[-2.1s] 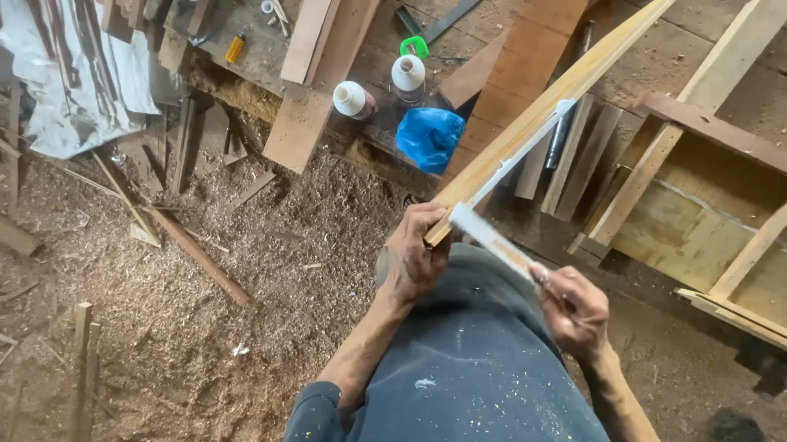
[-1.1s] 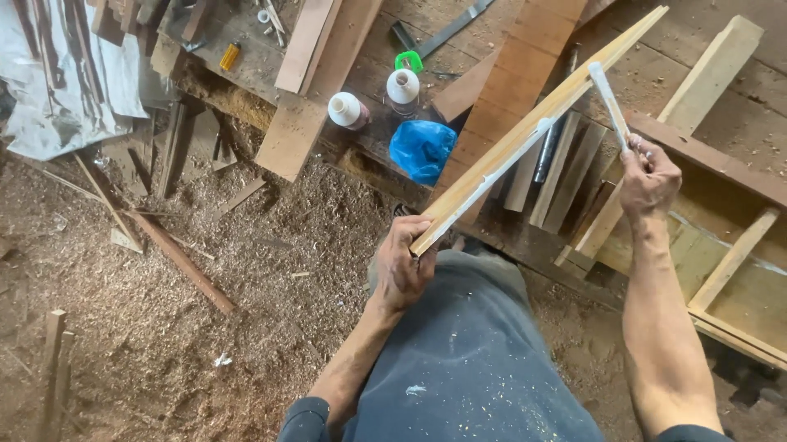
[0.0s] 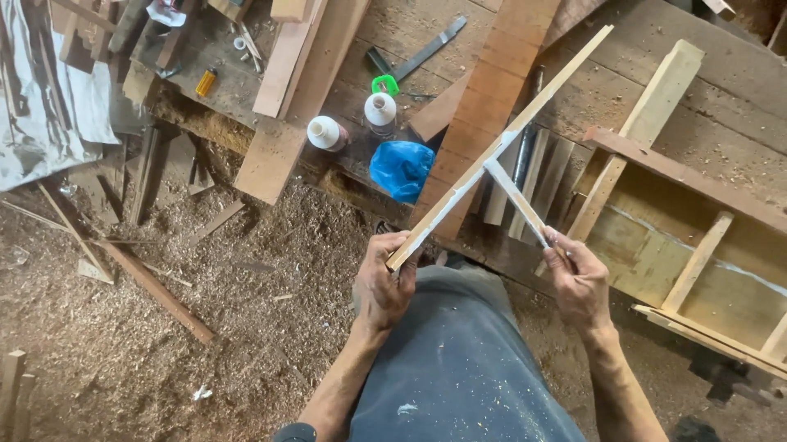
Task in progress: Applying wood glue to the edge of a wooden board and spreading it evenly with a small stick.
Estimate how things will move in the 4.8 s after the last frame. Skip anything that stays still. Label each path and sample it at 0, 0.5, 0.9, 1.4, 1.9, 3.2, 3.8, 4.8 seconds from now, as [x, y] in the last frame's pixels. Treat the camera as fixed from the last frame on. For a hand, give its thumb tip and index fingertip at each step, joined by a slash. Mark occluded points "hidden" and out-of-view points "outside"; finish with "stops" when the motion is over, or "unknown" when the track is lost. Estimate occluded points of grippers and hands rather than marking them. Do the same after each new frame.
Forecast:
light wooden board with angled end: [502, 142] [491, 141] [488, 143] [499, 146] [503, 160] [506, 187] [493, 189] [486, 192]
thin glue spreading stick: [520, 204] [470, 262] [459, 268] [562, 148] [593, 156] [582, 250] [539, 326] [572, 269]
left hand: [418, 248]/[403, 246] [421, 252]/[405, 245] [410, 256]/[404, 248] [423, 259]/[408, 251] [430, 277]/[422, 273] [448, 299]/[456, 297] [438, 292]/[449, 284] [440, 294]/[434, 279]
right hand: [545, 252]/[546, 230] [517, 311]/[511, 290] [510, 309]/[502, 290] [585, 183]/[580, 178] [626, 194]/[614, 183] [617, 281]/[603, 277] [581, 382]/[567, 357] [625, 310]/[619, 290]

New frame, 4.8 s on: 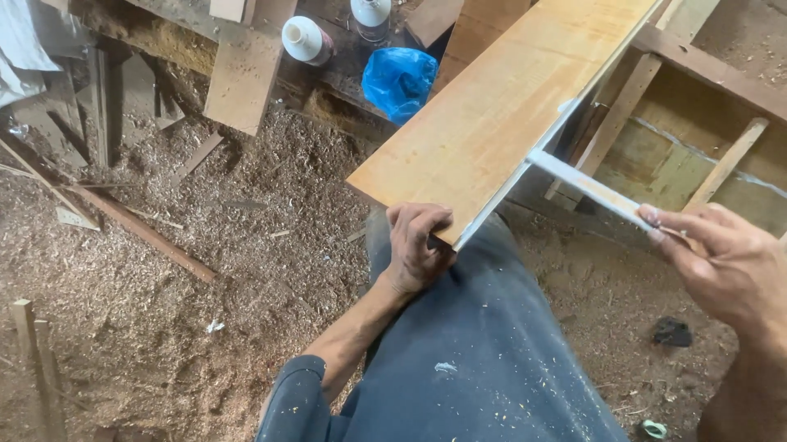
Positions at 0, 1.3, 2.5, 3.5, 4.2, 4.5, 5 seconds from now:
light wooden board with angled end: [510, 103] [512, 81] [539, 10] [521, 50] [500, 53] [498, 65] [498, 65]
thin glue spreading stick: [600, 194] [666, 72] [434, 180] outside outside outside [244, 8]
open white glue bottle: [307, 42] [307, 42] [307, 42] [307, 42] [307, 42] [307, 38] [295, 51]
left hand: [452, 230]/[445, 213] [449, 211]/[450, 197] [416, 166]/[374, 146] [392, 220]/[380, 192] [359, 143]/[335, 123] [324, 43]/[260, 33] [302, 52]/[242, 22]
right hand: [658, 238]/[653, 215] [709, 98]/[703, 90] [497, 224]/[491, 211] [543, 1]/outside outside outside [252, 5]/outside

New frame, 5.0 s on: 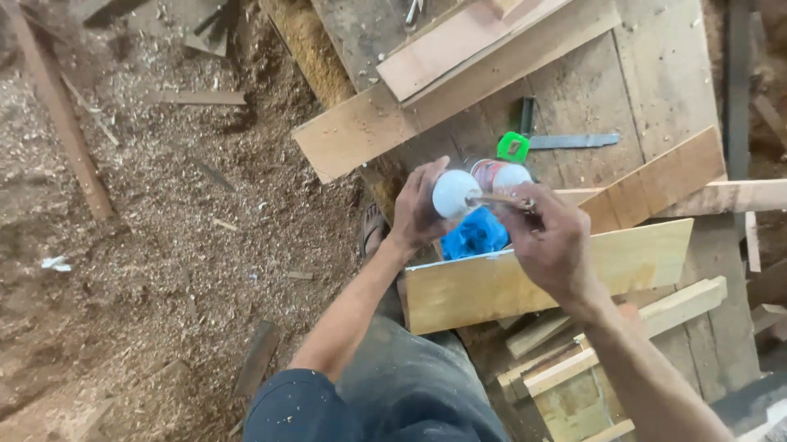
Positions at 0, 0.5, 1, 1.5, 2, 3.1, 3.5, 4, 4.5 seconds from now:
light wooden board with angled end: [547, 277] [547, 277] [547, 277] [547, 277] [547, 277] [547, 277] [547, 277] [553, 277] [614, 362]
thin glue spreading stick: [492, 199] [561, 299] [634, 400] [621, 424] [567, 393] [566, 328] [604, 328] [675, 384] [716, 395]
open white glue bottle: [451, 195] [494, 251] [539, 300] [509, 331] [513, 328] [441, 168] [438, 175] stops
left hand: [464, 209]/[445, 159] [502, 271]/[502, 222] [540, 337]/[578, 298] [521, 344]/[560, 346] [540, 363]/[560, 354] [457, 180]/[429, 148] [448, 212]/[389, 188] [463, 310]/[445, 289] outside/[526, 439]
right hand: [500, 203]/[509, 200] [558, 310]/[568, 306] [651, 424]/[646, 431] [637, 428]/outside [583, 394]/[571, 397] [583, 400]/[574, 391] [595, 410]/[596, 392] outside/[636, 423] [689, 429]/[696, 417]

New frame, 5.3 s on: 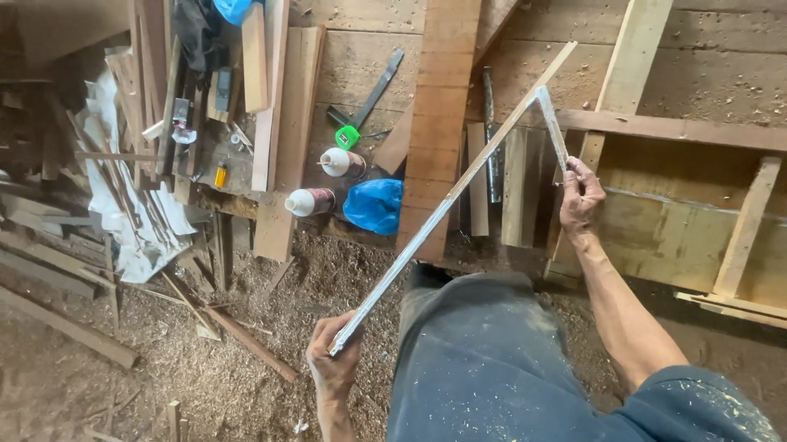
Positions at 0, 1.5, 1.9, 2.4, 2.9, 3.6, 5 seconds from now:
thin glue spreading stick: [555, 133] [583, 72] [594, 65] [482, 200] [570, 114] [541, 155] [549, 141]
left hand: [363, 330]/[353, 314] [358, 329]/[343, 310] [358, 331]/[345, 312] [363, 330]/[353, 312] [364, 333]/[354, 315] [368, 335]/[359, 318] [377, 341]/[367, 323]
right hand: [570, 172]/[572, 158] [603, 108]/[601, 97] [613, 101]/[611, 91] [527, 228]/[518, 211] [593, 138]/[578, 134] [582, 186]/[575, 173] [593, 174]/[588, 163]

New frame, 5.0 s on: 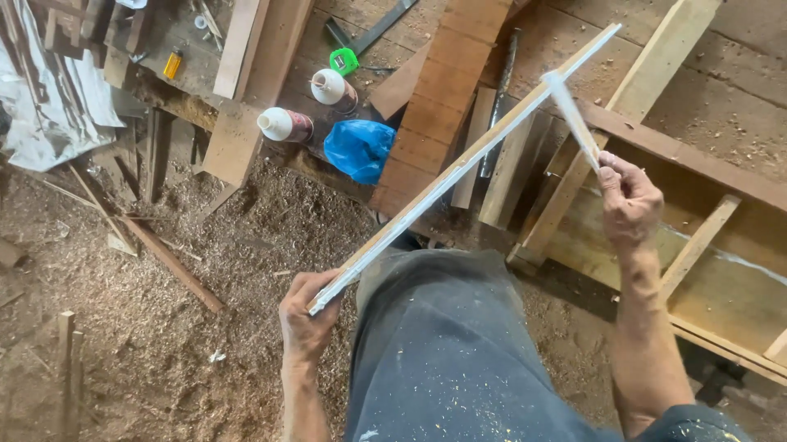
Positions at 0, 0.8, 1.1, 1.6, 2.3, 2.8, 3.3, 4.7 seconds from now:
light wooden board with angled end: [465, 161] [457, 175] [442, 180] [441, 173] [438, 166] [439, 176] [449, 172] [424, 169]
thin glue spreading stick: [575, 123] [612, 146] [591, 163] [620, 146] [553, 201] [643, 135] [641, 133] hidden
left hand: [343, 293]/[336, 272] [360, 307]/[348, 278] [353, 297]/[352, 280] [351, 296]/[348, 276] [363, 306]/[345, 271] [346, 291]/[343, 272] [352, 295]/[338, 269] [343, 285]/[335, 268]
right hand: [608, 170]/[605, 157] [670, 154]/[662, 152] [617, 187]/[621, 174] [683, 152]/[658, 140] [612, 228]/[594, 210] [692, 151]/[692, 145] [684, 146]/[683, 153] unknown

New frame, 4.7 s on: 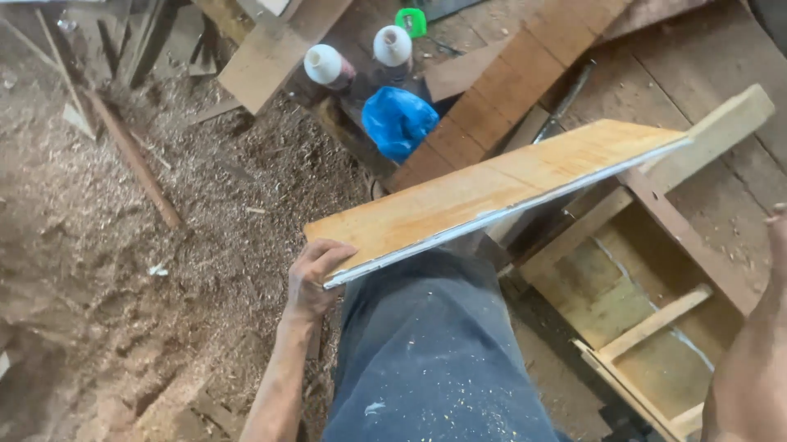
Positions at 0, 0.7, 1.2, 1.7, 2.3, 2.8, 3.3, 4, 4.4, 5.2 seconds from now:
light wooden board with angled end: [494, 192] [430, 154] [419, 137] [419, 137] [419, 137] [419, 137] [419, 137] [532, 155] [574, 196] [567, 206]
thin glue spreading stick: hidden [309, 40] [268, 27] [317, 60] [340, 67] [336, 70] [424, 102] [655, 178] [645, 239] [649, 270]
left hand: [353, 272]/[351, 253] [340, 202]/[331, 185] [338, 71]/[303, 43] [330, 70]/[301, 49] [334, 74]/[308, 50] [348, 81]/[315, 55] [314, 151]/[295, 152] [378, 224]/[375, 200] [392, 249]/[398, 226] [385, 251]/[411, 249]

